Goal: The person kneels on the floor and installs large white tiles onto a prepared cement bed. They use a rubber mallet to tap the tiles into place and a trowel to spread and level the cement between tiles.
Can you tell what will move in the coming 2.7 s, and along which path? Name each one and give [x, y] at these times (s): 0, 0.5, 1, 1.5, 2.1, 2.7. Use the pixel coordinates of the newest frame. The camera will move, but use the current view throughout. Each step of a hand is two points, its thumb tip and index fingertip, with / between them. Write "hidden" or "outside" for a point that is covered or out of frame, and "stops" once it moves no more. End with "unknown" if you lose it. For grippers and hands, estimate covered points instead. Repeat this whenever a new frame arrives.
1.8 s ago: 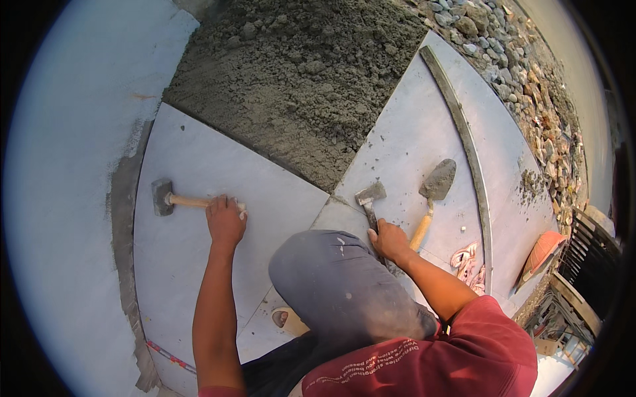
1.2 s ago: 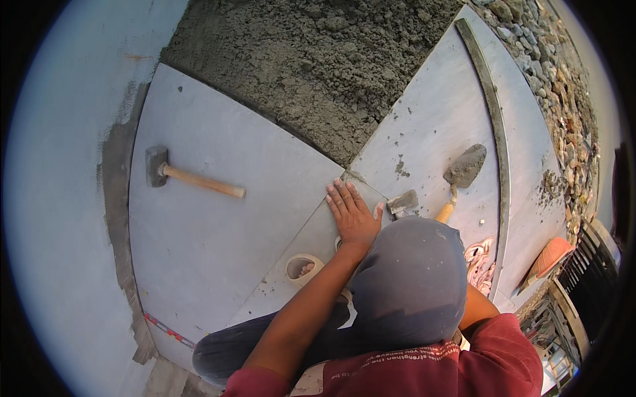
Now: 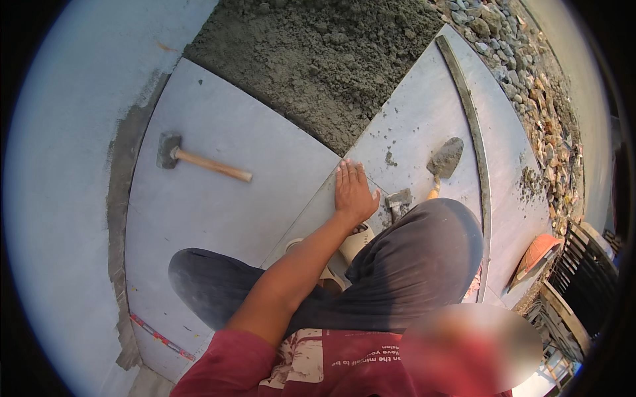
rubber mallet with wooden handle: [191, 158] [191, 158] [191, 158] [191, 158] [188, 140] [220, 187]
left hand: [375, 188]/[356, 162] [331, 170]/[297, 147] [282, 150]/[263, 127] [221, 230]/[198, 231] unknown
right hand: [402, 232]/[411, 229] [415, 219]/[425, 216] [415, 185]/[428, 182] [386, 216]/[394, 207] [228, 146]/[230, 129] [270, 156]/[271, 144]

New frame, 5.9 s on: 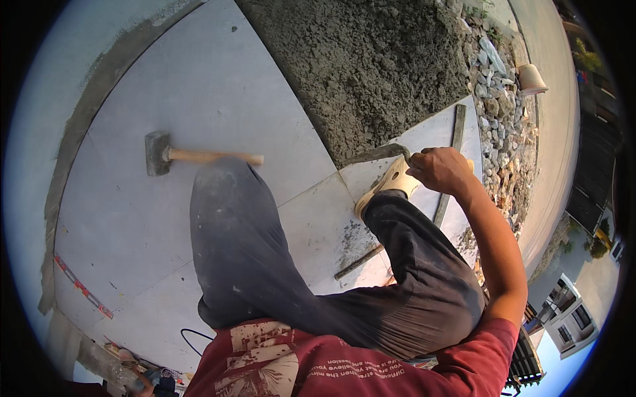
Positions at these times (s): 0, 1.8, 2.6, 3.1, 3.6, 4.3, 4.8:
rubber mallet with wooden handle: [186, 155] [186, 155] [186, 155] [193, 150] [345, 158] [437, 201] [497, 255]
pointed trowel with yellow handle: [399, 152] [422, 125] [450, 190] [421, 258] stops
right hand: [414, 173]/[423, 168] [358, 190]/[341, 174] [429, 201]/[436, 202] [394, 265]/[401, 265] [367, 216]/[384, 199] [412, 226]/[403, 234] [453, 250]/[441, 237]

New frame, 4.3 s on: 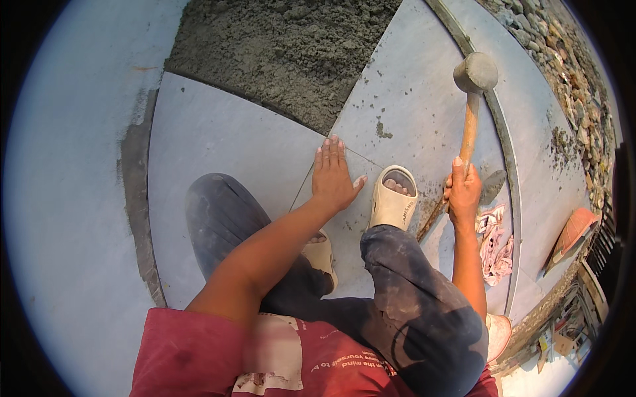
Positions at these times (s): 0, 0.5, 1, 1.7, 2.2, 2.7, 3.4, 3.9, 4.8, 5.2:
rubber mallet with wooden handle: [472, 107] [585, 141] [577, 118] [455, 89] [470, 94] [476, 81] [549, 70] [490, 62] [466, 131] [472, 124]
right hand: [457, 158]/[454, 173] [505, 164]/[485, 152] [511, 156]/[481, 149] [454, 135]/[452, 153] [465, 146]/[460, 161] [473, 148]/[462, 166] [530, 146]/[501, 156] [489, 130]/[474, 152] [463, 183]/[455, 201] [465, 175]/[468, 186]

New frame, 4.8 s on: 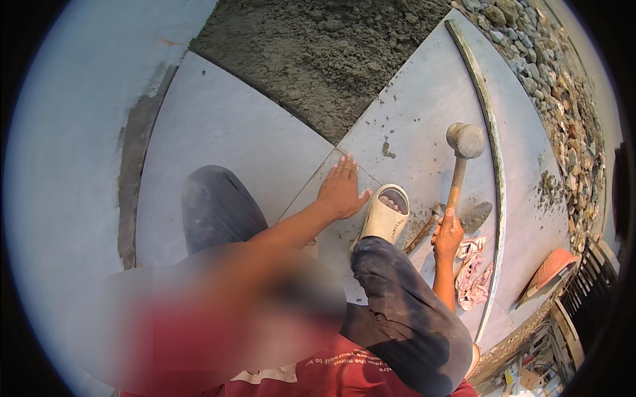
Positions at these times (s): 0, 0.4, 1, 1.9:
pointed trowel with yellow handle: [471, 222] [471, 222] [471, 222] [493, 254]
left hand: [368, 190]/[348, 160] [362, 187]/[344, 156] [367, 184]/[342, 155] [167, 168]/[165, 148]
right hand: [451, 209]/[441, 225] [453, 202]/[454, 212] [438, 232]/[447, 233] [479, 236]/[483, 239]

